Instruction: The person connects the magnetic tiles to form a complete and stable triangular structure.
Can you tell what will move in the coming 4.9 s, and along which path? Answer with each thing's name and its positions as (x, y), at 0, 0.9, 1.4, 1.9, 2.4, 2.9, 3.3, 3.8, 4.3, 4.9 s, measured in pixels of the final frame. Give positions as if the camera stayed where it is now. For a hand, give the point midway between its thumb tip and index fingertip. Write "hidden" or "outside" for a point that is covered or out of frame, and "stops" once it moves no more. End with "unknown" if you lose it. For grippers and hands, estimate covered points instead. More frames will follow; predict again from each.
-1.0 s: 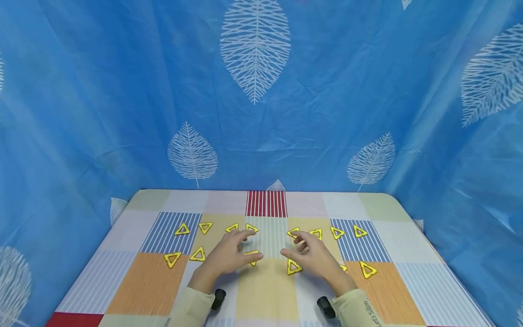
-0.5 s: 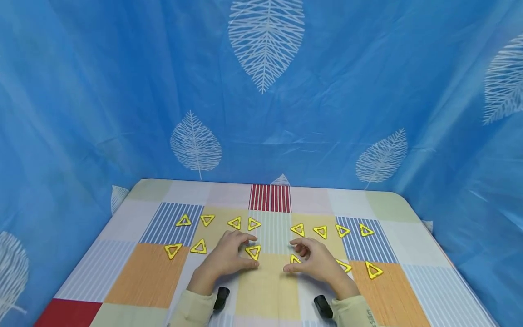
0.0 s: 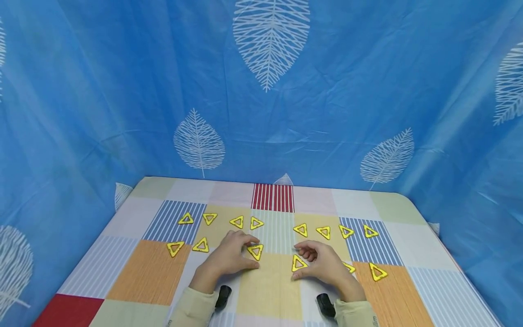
yellow and red triangular magnetic tile: (256, 252) (261, 257) (264, 258) (276, 266) stops
left hand: (261, 256) (264, 260) (266, 263) (277, 271) stops

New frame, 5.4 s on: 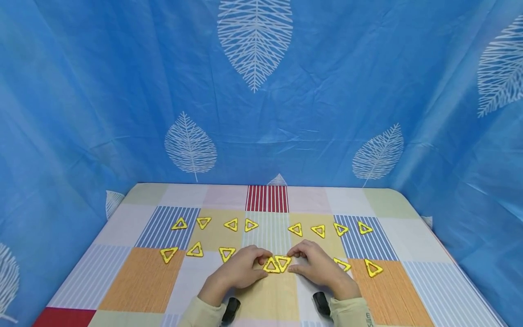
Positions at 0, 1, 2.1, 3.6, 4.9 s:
yellow and red triangular magnetic tile: (226, 253) (226, 253) (226, 253) (227, 255) (237, 247)
left hand: (272, 268) (275, 268) (270, 269) (227, 257) (243, 245)
right hand: (289, 263) (282, 265) (275, 267) stops

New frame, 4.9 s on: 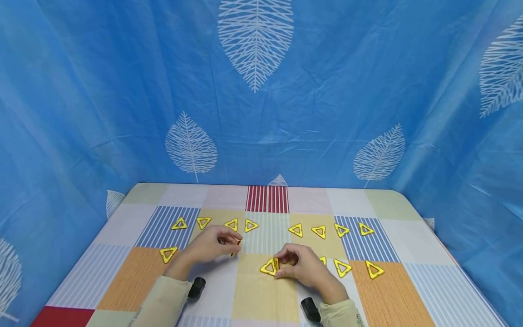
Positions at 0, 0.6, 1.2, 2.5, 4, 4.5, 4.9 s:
yellow and red triangular magnetic tile: (276, 264) (276, 265) (275, 263) (273, 263) (271, 260) (267, 257) (267, 257)
yellow and red triangular magnetic tile: (236, 247) (250, 250) (261, 254) (266, 260) stops
left hand: (242, 245) (256, 253) (268, 258) (271, 264) stops
right hand: (276, 268) (276, 269) (274, 267) (272, 266) (278, 263) (310, 255) (324, 260)

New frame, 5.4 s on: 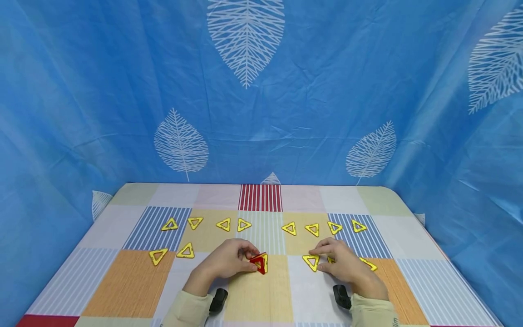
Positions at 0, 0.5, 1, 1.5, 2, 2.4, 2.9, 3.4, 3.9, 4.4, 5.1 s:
yellow and red triangular magnetic tile: (262, 263) (263, 264) (263, 264) (263, 263) (263, 264) (264, 265) (263, 266) (263, 265) (263, 264) (266, 258) (277, 249)
yellow and red triangular magnetic tile: (260, 256) (261, 257) (262, 257) (262, 257) (262, 257) (262, 259) (263, 259) (262, 259) (261, 258) (264, 252) (275, 243)
yellow and red triangular magnetic tile: (258, 263) (259, 264) (258, 264) (258, 264) (259, 265) (260, 266) (260, 266) (261, 265) (260, 263) (263, 258) (273, 247)
yellow and red triangular magnetic tile: (311, 263) (308, 262) (307, 263) (304, 259) (294, 256) (277, 264) (268, 265) (268, 264) (268, 262) (272, 257) (282, 247)
left hand: (260, 265) (261, 264) (261, 264) (261, 264) (261, 265) (262, 265) (263, 265) (264, 264) (261, 265) (259, 262) (254, 255)
right hand: (315, 263) (313, 263) (312, 266) (309, 260) (298, 254) (279, 261) (269, 266) (267, 266) (265, 264) (268, 260) (279, 250)

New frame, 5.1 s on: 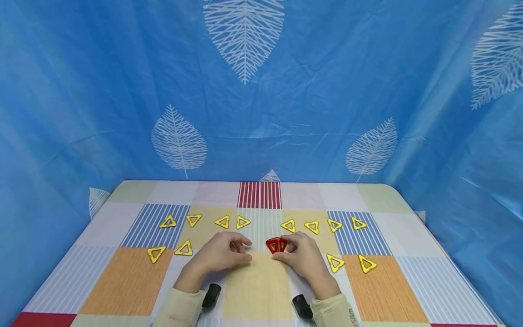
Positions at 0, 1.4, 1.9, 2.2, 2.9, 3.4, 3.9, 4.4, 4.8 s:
yellow and red triangular magnetic tile: (185, 249) (186, 249) (205, 250) (233, 255) (265, 271) stops
left hand: (253, 254) (191, 251) (211, 252) (239, 258) (269, 275) stops
right hand: (278, 248) (280, 248) (280, 246) (280, 245) (281, 245) (282, 243) (315, 252) (341, 266) (339, 268)

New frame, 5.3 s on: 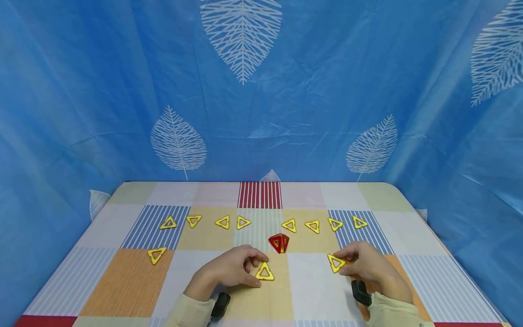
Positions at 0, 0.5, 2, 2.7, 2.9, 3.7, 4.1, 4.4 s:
yellow and red triangular magnetic tile: (336, 263) (326, 255) (277, 269) (271, 270) (272, 269) (270, 264) stops
left hand: (268, 276) (266, 275) (267, 273) (266, 275) (265, 275) (256, 256) (227, 226) (225, 222)
right hand: (339, 267) (329, 258) (278, 272) (271, 275) (271, 275) (269, 270) stops

